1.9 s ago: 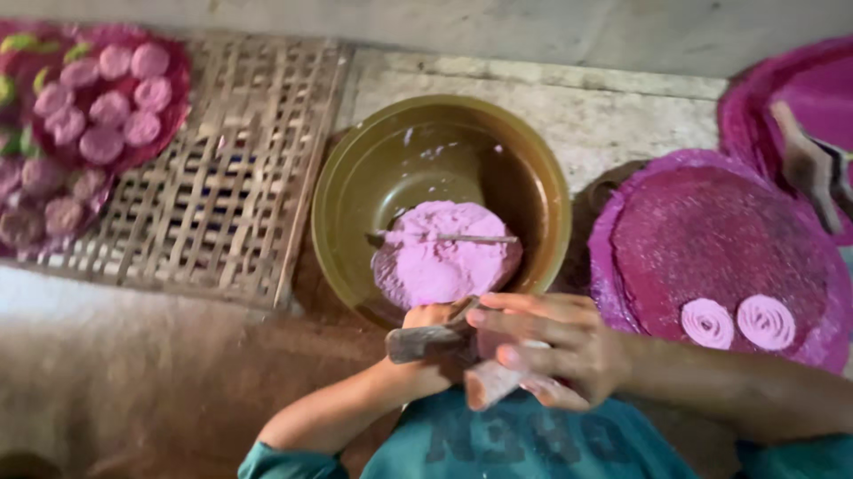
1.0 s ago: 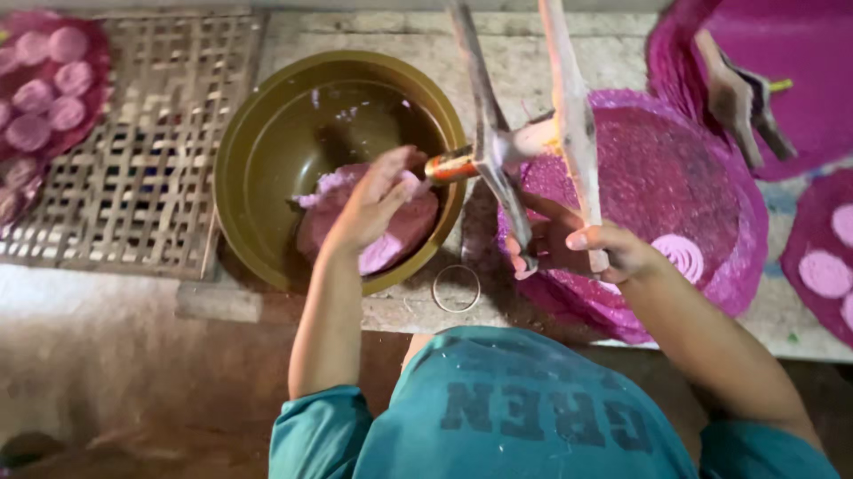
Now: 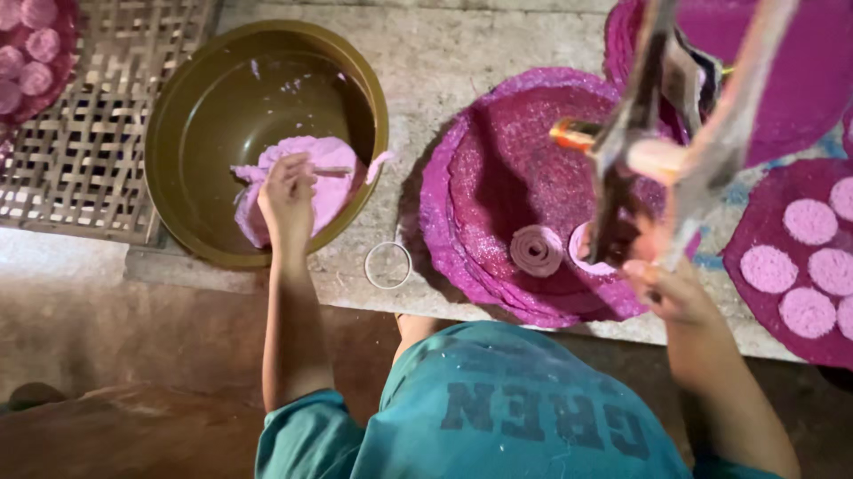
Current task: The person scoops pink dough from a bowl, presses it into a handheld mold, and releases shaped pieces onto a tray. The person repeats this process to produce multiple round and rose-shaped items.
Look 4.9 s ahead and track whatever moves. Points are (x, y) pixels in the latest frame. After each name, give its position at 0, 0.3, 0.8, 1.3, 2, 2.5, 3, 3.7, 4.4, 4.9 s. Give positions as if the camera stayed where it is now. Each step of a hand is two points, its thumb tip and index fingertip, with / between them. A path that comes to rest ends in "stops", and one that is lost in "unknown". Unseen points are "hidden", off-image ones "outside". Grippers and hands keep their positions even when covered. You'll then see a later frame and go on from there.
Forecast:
wooden dough press with brass nozzle: (656, 157) (676, 179) (580, 200) (503, 236) (470, 201) (540, 227) (599, 210) (515, 229) (491, 191) (517, 201)
left hand: (317, 165)/(315, 153) (388, 174)/(382, 160) (356, 150)/(332, 107) (391, 140)/(425, 110) (357, 100)/(391, 110) (438, 129)/(483, 142) (465, 223)/(480, 193) (404, 120)/(458, 93) (380, 94)/(418, 98) (422, 103)/(455, 98)
right hand: (626, 271)/(607, 187) (637, 289)/(636, 201) (590, 284)/(560, 226) (584, 290)/(578, 318) (519, 248)/(512, 268) (596, 268)/(577, 297) (640, 274)/(611, 272) (592, 279)/(592, 326) (544, 234)/(557, 283) (586, 244)/(584, 291)

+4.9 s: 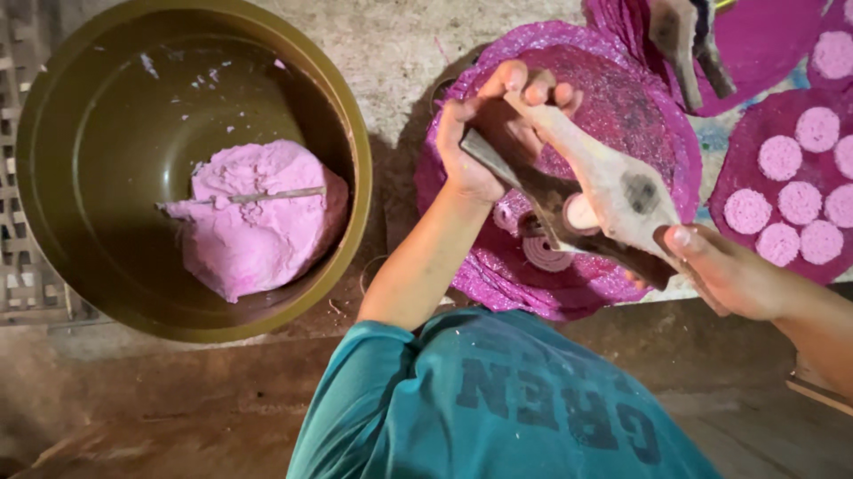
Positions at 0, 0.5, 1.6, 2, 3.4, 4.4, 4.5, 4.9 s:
wooden dough press with brass nozzle: (600, 202) (547, 187) (586, 165) (544, 203) (515, 149) (644, 168) (654, 188) (659, 219)
left hand: (468, 107)/(513, 91) (386, 93)/(441, 90) (440, 67)/(487, 66) (379, 105)/(430, 108) (353, 56)/(399, 43) (450, 213)/(452, 201) (460, 226)/(465, 212) (466, 251)/(473, 235)
right hand: (675, 227)/(667, 270) (604, 221)/(616, 260) (640, 200)/(630, 233) (596, 232)/(592, 278) (574, 176)/(571, 223) (712, 243)/(621, 194) (718, 256)/(620, 205) (707, 292)/(625, 232)

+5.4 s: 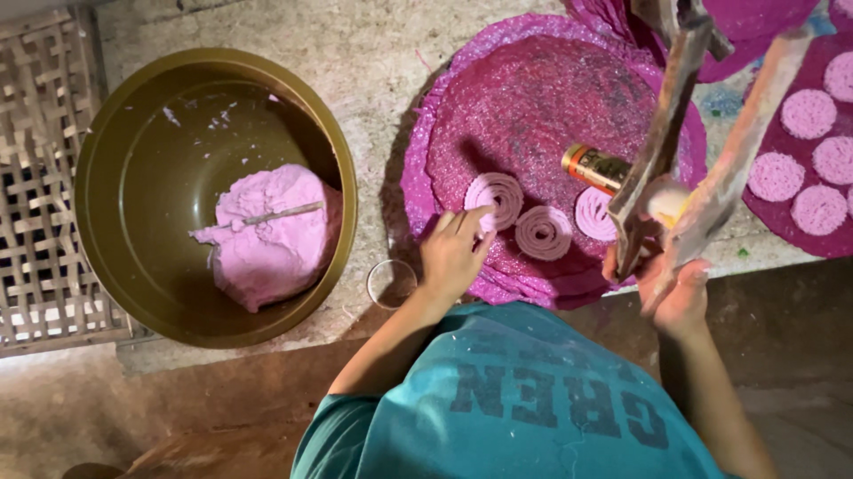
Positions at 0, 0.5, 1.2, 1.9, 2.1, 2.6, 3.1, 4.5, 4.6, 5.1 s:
wooden dough press with brass nozzle: (666, 202) (682, 192) (554, 183) (510, 174) (494, 185) (483, 185) (490, 162) (544, 186) (534, 192) (530, 221)
left hand: (492, 230)/(490, 208) (419, 139)/(398, 117) (387, 156)/(435, 90) (367, 116)/(408, 124) (336, 129)/(388, 136) (323, 127)/(376, 135) (324, 96)/(375, 108) (385, 97)/(428, 113) (363, 101)/(410, 123) (318, 122)/(383, 155)
right hand: (711, 272)/(637, 216) (727, 271)/(638, 216) (631, 202)/(577, 220) (559, 190)/(580, 221) (553, 203)/(564, 226) (547, 202)/(553, 223) (549, 176)/(569, 210) (621, 200)/(630, 250) (618, 209)/(621, 258) (633, 241)/(630, 279)

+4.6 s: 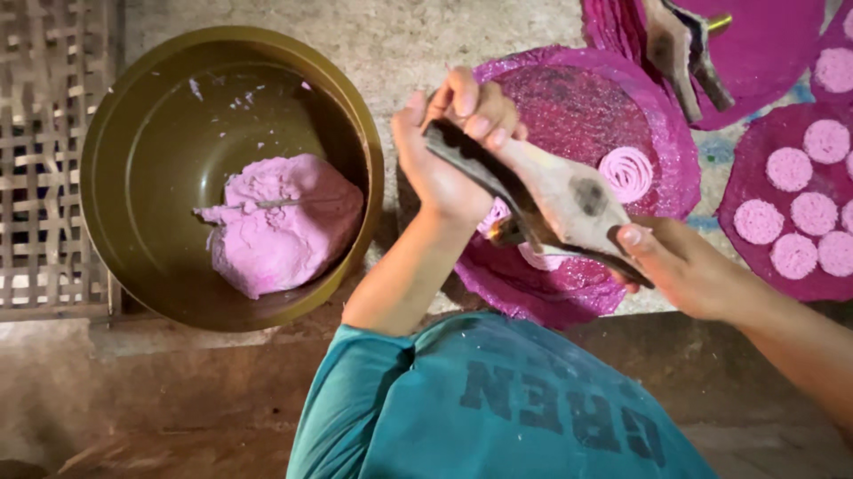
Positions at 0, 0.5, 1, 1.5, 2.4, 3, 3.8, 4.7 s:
wooden dough press with brass nozzle: (560, 202) (566, 224) (621, 187) (663, 201) (738, 233) (739, 228) (747, 229) (143, 189)
left hand: (418, 97)/(459, 123) (397, 104)/(452, 143) (507, 52)/(543, 89) (498, 254)/(500, 238) (499, 178)/(513, 174) (465, 180)/(482, 170) (348, 116)/(350, 101) outside
right hand: (629, 228)/(624, 275) (647, 255)/(635, 293) (683, 218)/(661, 268) (739, 263)/(659, 276) (784, 295)/(694, 255) (774, 297)/(677, 264) (781, 294)/(694, 247) (220, 158)/(290, 188)

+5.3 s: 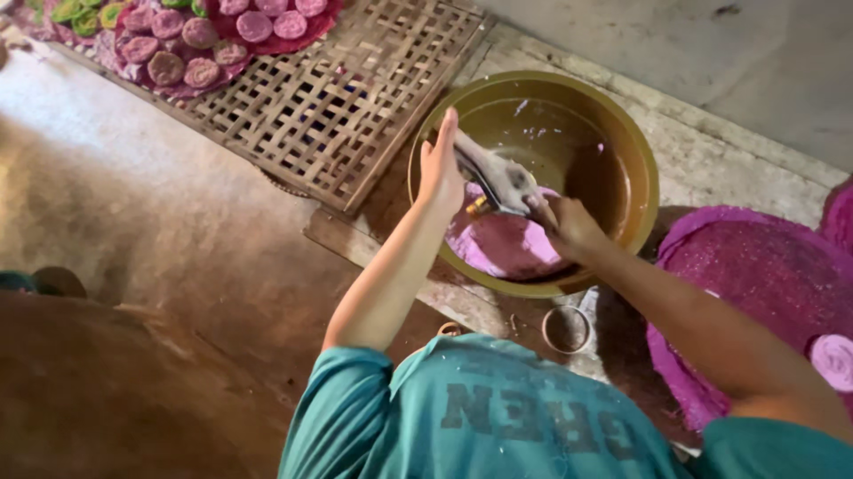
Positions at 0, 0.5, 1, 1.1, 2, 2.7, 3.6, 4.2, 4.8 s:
wooden dough press with brass nozzle: (501, 184) (496, 213) (485, 324) (489, 308) (523, 212) (454, 156) (503, 188) (465, 174) (484, 170)
thin wooden spatula: (539, 208) (539, 208) (539, 208) (539, 208) (539, 208) hidden (577, 239) (541, 206) (539, 190)
left hand: (447, 118)/(434, 139) (505, 271)/(548, 224) (489, 292)/(508, 286) (475, 258)/(470, 259) (488, 260)/(507, 246) (477, 175)/(446, 129) (495, 211)/(489, 151) (486, 193)/(482, 155) (472, 179)/(485, 162)
right hand: (531, 197)/(540, 216) (552, 263)/(567, 206) (560, 343)/(565, 321) (601, 347)/(577, 331) (629, 238)/(598, 239) (559, 222)/(554, 206) (619, 242)/(606, 245) (638, 234)/(611, 212) (619, 209)/(598, 183)

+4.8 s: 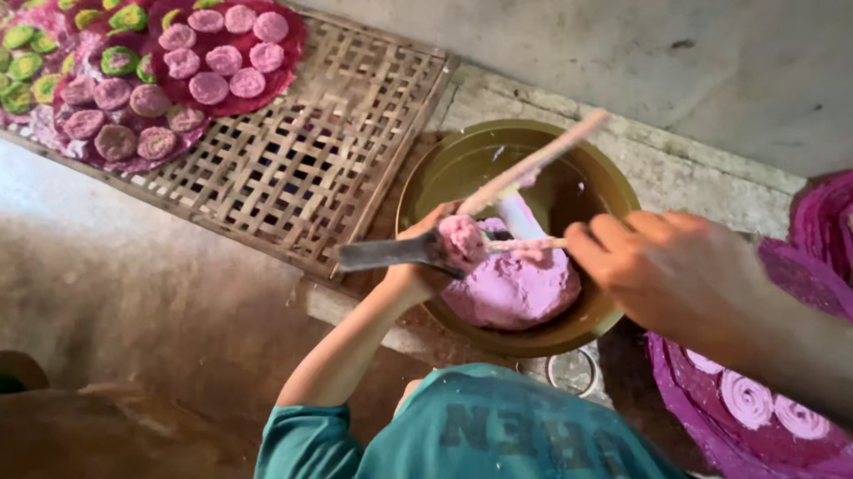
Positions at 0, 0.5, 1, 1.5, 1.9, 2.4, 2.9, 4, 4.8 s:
wooden dough press with brass nozzle: (469, 226) (452, 239) (457, 215) (453, 177) (427, 141) (737, 384) outside outside (812, 392)
thin wooden spatula: (526, 245) (520, 255) (491, 194) (496, 195) (501, 262) (500, 273) (499, 283) stops
round magenta mesh tray: (762, 366) (762, 366) (762, 366) (762, 366) (762, 366) (762, 366) (762, 366) (769, 376) (801, 387)
left hand: (458, 236)/(469, 218) (469, 261)/(462, 214) (469, 231)/(449, 194) (467, 206)/(462, 172) (432, 172)/(430, 156) (686, 422)/(697, 406) outside (680, 349)/(653, 307) (750, 282)/(767, 289)
right hand: (612, 268)/(587, 243) (598, 281)/(584, 263) (555, 246)/(545, 214) (530, 253)/(527, 230) (527, 301)/(512, 281) outside/(842, 313) outside outside (847, 432)/(801, 458)

